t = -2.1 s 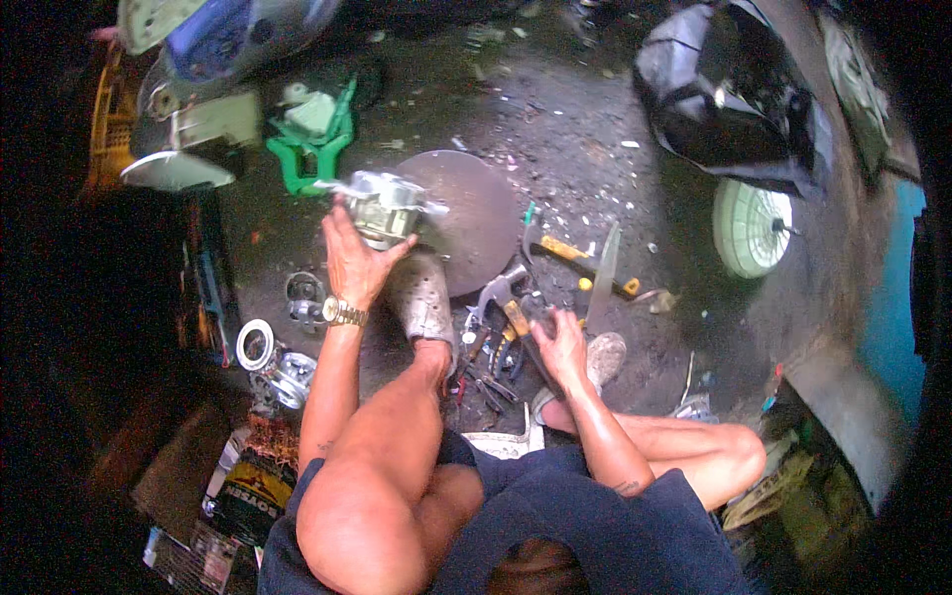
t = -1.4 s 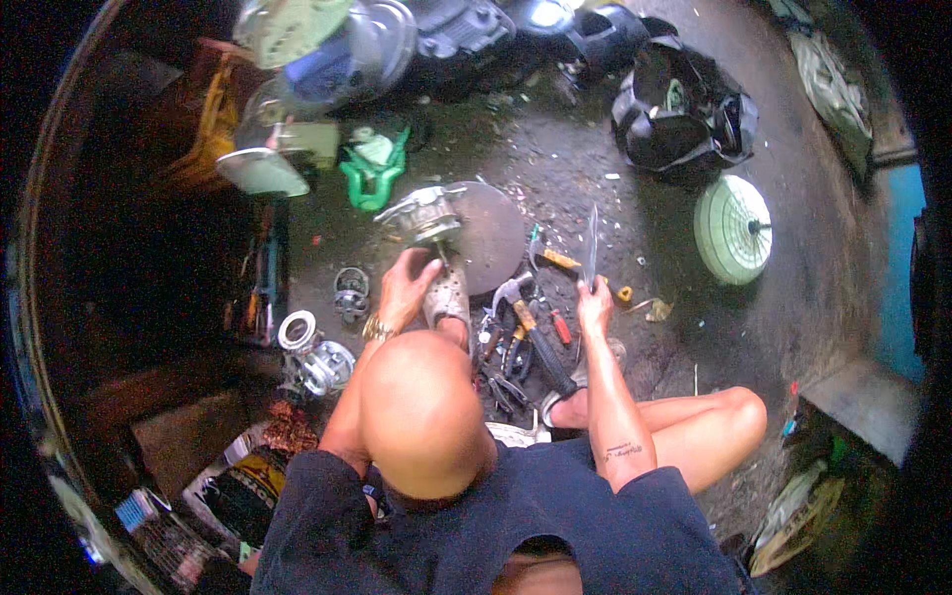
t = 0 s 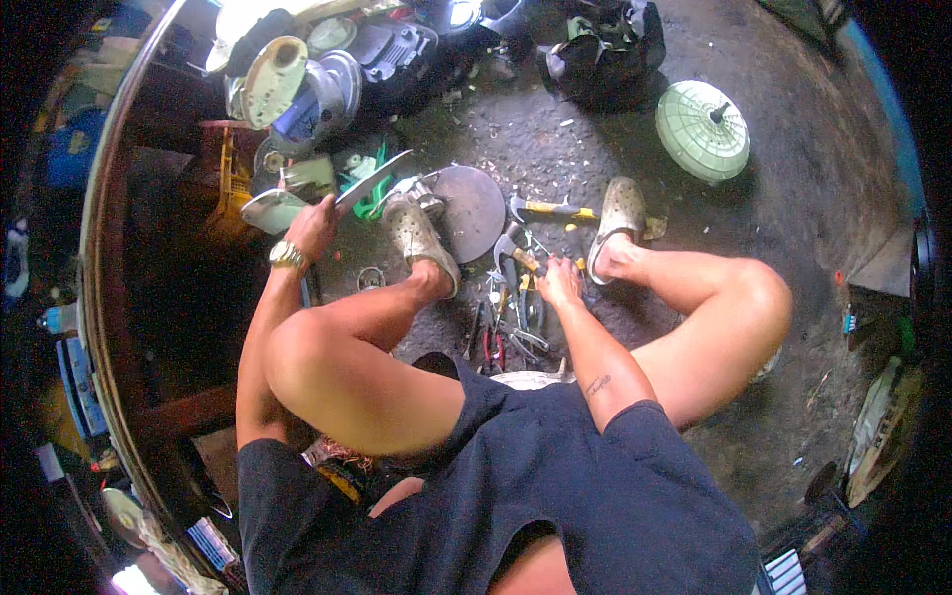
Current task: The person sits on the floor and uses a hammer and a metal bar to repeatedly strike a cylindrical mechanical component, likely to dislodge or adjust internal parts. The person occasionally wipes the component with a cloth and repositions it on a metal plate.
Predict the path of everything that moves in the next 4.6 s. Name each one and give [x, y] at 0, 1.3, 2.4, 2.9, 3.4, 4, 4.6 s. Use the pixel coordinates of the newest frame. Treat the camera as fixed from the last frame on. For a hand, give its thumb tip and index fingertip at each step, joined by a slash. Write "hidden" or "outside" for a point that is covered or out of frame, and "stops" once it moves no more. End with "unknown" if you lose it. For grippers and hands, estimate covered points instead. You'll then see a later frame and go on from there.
claw hammer with yellow and black handle: [528, 262] [521, 212] [472, 97] [460, 177] [479, 169] outside [511, 201]
long steel knife blade: [372, 180] [395, 183] [395, 191] [394, 190] [393, 188] [392, 191] [378, 185]
left hand: [336, 208]/[331, 207] [362, 195]/[359, 202] [361, 210]/[359, 213] [358, 212]/[356, 213] [359, 199]/[353, 210] [357, 212]/[357, 216] [350, 204]/[349, 208]
right hand: [541, 280]/[552, 262] [520, 241]/[529, 237] [473, 116]/[478, 138] [462, 203]/[471, 200] [481, 203]/[489, 201] outside [511, 230]/[517, 226]

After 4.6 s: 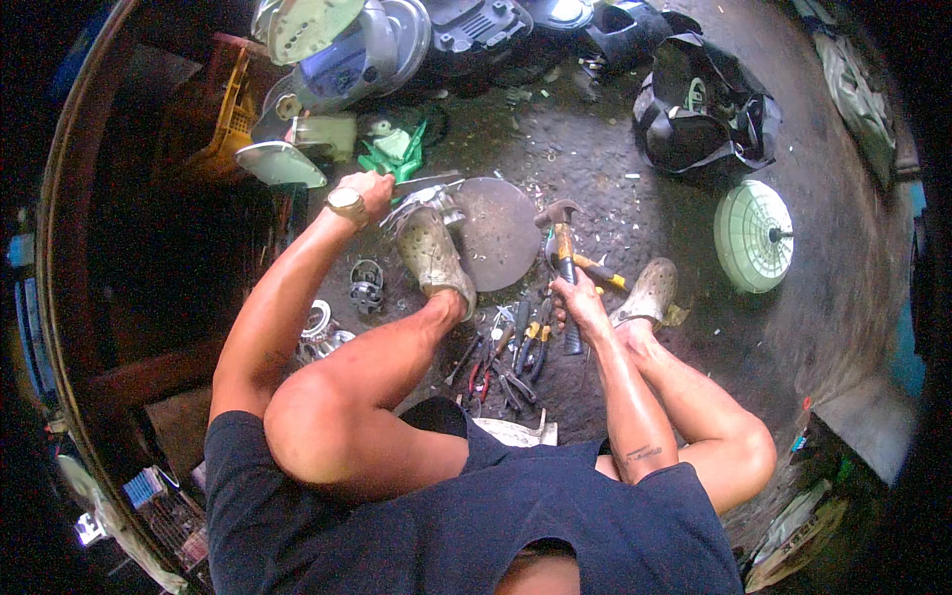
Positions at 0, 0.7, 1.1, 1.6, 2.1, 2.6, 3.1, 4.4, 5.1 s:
claw hammer with yellow and black handle: [564, 253] [564, 252] [556, 253] [545, 270] [551, 260] [533, 222] [664, 116] [522, 197] [502, 214]
long steel knife blade: [421, 180] [428, 182] [423, 176] [447, 193] [445, 193] [429, 198] [429, 199] [433, 192] [423, 194]
left hand: [382, 192]/[378, 193] [402, 197]/[403, 209] [387, 189]/[375, 184] [404, 195]/[405, 191] [398, 199]/[402, 191] [384, 209]/[386, 201] [385, 209]/[383, 208] [393, 204]/[390, 203] [390, 203]/[386, 204]
right hand: [553, 283]/[559, 280] [551, 285]/[560, 285] [545, 283]/[551, 283] [535, 299]/[542, 296] [540, 288]/[546, 290] [524, 253]/[527, 260] [645, 134]/[610, 155] [511, 225]/[514, 235] [494, 244]/[498, 248]

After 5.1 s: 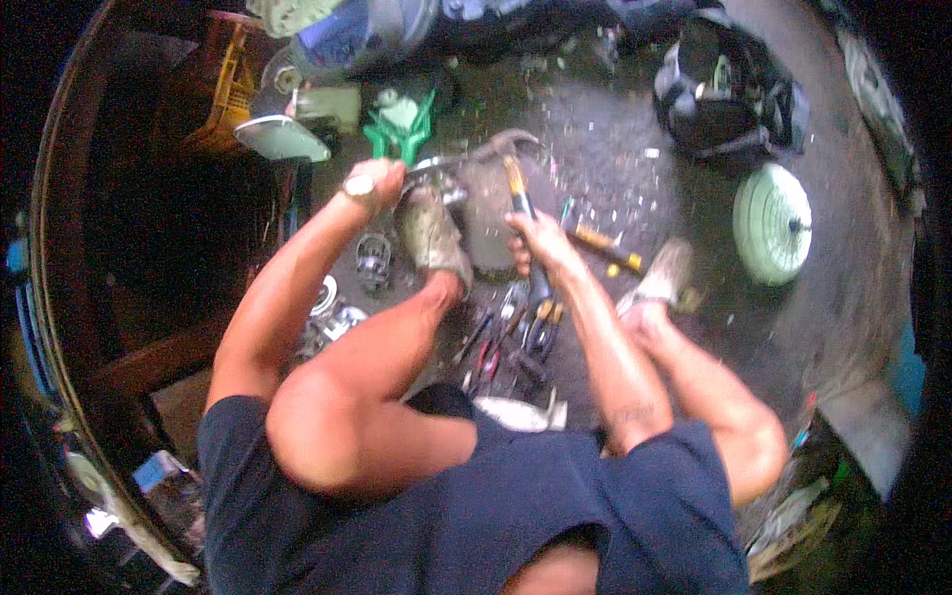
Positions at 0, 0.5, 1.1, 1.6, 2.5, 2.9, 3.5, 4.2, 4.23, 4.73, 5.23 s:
silver metal fan motor: [442, 187] [442, 187] [442, 187] [442, 187] [442, 187] [442, 187] [429, 221] [471, 211] [471, 211] [466, 199] [460, 195]
claw hammer with yellow and black handle: [518, 187] [567, 172] [503, 182] [754, 97] [554, 245] [558, 260] stops
long steel knife blade: [433, 164] [435, 163] [419, 163] [425, 166] [342, 226] [357, 230] [357, 206] [416, 187] [416, 189] [436, 175] [448, 187]
left hand: [398, 173]/[394, 174] [403, 156]/[387, 173] [382, 178]/[378, 180] [383, 183]/[381, 180] [333, 259]/[341, 263] [362, 251]/[382, 256] [363, 221]/[381, 215] [417, 214]/[431, 217] [417, 216]/[429, 217] [400, 213]/[391, 213] [406, 218]/[396, 214]
right hand: [510, 219]/[514, 223] [551, 212]/[556, 216] [521, 195]/[522, 195] [674, 83]/[666, 93] [551, 276]/[576, 263] [427, 176]/[428, 148] [436, 208]/[436, 199] [495, 207]/[492, 195] [494, 206]/[491, 194] [482, 180]/[481, 168] [487, 178]/[484, 152]

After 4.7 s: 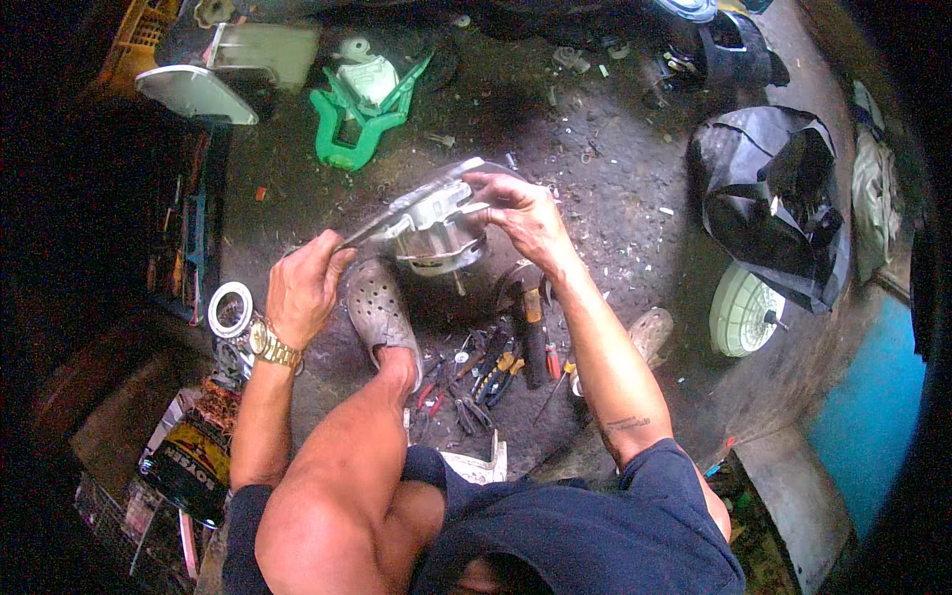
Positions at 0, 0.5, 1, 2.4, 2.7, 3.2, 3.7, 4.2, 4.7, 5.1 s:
silver metal fan motor: [439, 229] [434, 228] [425, 229] [425, 229] [425, 229] [425, 229] [425, 229] [420, 248] [409, 268] [456, 265]
claw hammer with yellow and black handle: [533, 312] [533, 312] [542, 302] [722, 591] [551, 306] [523, 287] [526, 330] stops
long steel knife blade: [409, 202] [421, 221] [417, 221] [419, 217] [413, 218] [409, 220] [401, 220] [384, 330] [345, 360] [337, 366]
left hand: [350, 255]/[336, 251] [356, 259]/[342, 250] [348, 250]/[344, 239] [357, 227]/[359, 215] [351, 234]/[354, 221] [341, 233]/[347, 218] [354, 243]/[347, 232] [319, 308]/[321, 291] [322, 365]/[329, 359] [351, 384]/[349, 377]
right hand: [471, 218]/[473, 199] [478, 215]/[482, 175] [532, 306]/[560, 287] [653, 556]/[650, 493] [514, 340]/[530, 313] [496, 316]/[519, 292] [444, 288]/[526, 243] [391, 272]/[467, 221] [411, 269]/[459, 220] [449, 242]/[485, 201]

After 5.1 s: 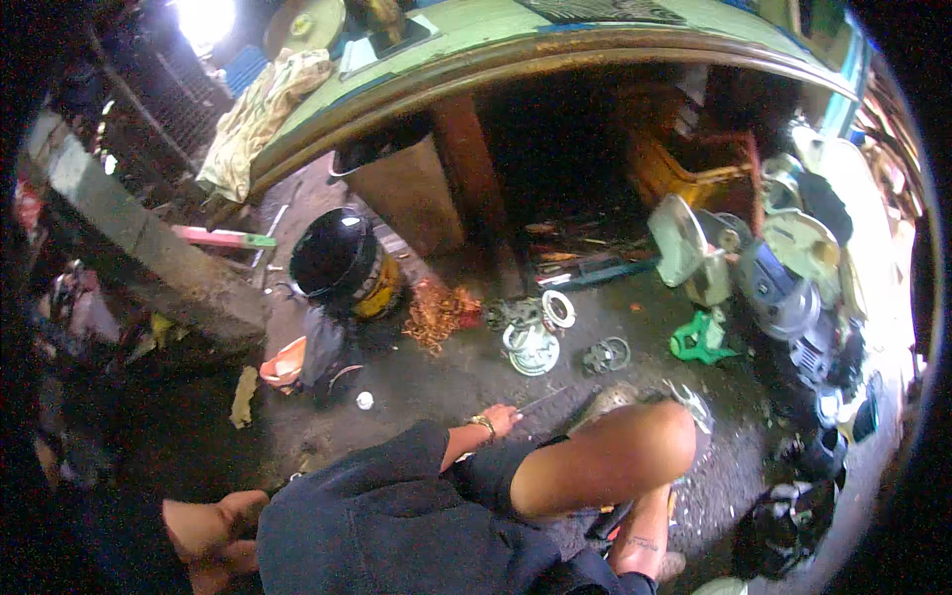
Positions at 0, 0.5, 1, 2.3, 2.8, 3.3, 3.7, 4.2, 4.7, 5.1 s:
long steel knife blade: [540, 402] [543, 407] [526, 415] [526, 415] [526, 415] [526, 415] [526, 415] [526, 415] [526, 415] hidden
dirty white cloth: [260, 119] [260, 119] [263, 134] hidden hidden hidden hidden [742, 540] [796, 483] [792, 508]
left hand: [522, 417]/[514, 414] [540, 419]/[538, 410] [286, 113]/[277, 102] outside [604, 584]/[624, 585] [602, 480]/[610, 480] [717, 594]/[755, 556] outside/[780, 581] [812, 563]/[823, 544] [804, 492]/[823, 482]
right hand: [667, 421]/[687, 425] [728, 539]/[743, 540] [785, 537]/[797, 528] unknown

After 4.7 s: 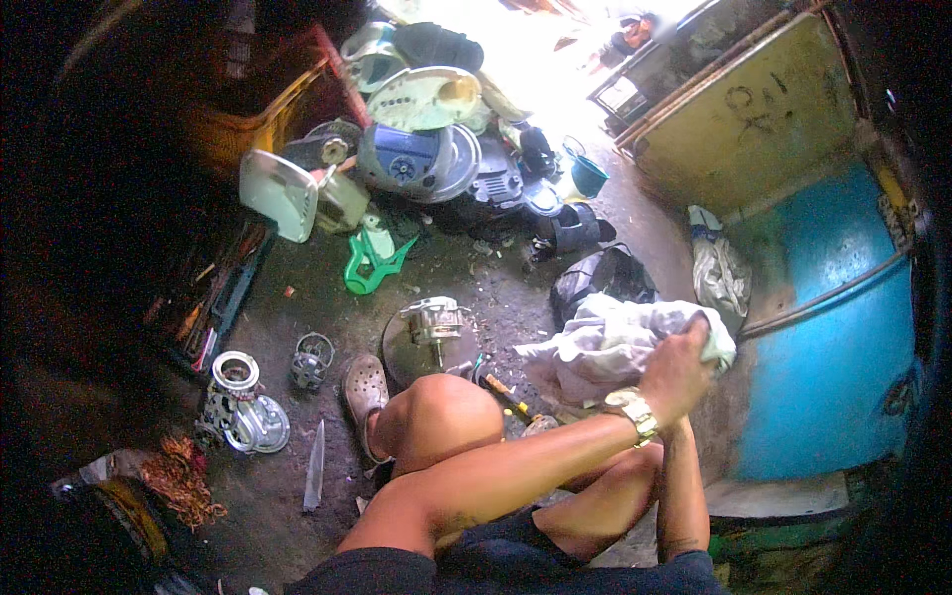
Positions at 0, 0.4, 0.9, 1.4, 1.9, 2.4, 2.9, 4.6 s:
dirty white cloth: [625, 342] [602, 323] [609, 347] [630, 375] [644, 376] [645, 376] [642, 399] [623, 394]
left hand: [692, 348]/[684, 329] [613, 310]/[622, 286] [630, 345]/[616, 343] [657, 368]/[641, 361] [665, 378]/[652, 359] [653, 394]/[635, 364] [652, 413]/[639, 383] [630, 388]/[637, 354]
right hand: [708, 357]/[700, 330] [640, 353]/[607, 339] [583, 363]/[577, 367] [620, 396]/[619, 382] [628, 393]/[628, 377] [647, 388]/[645, 368] [654, 392]/[651, 374] [671, 391]/[669, 376]

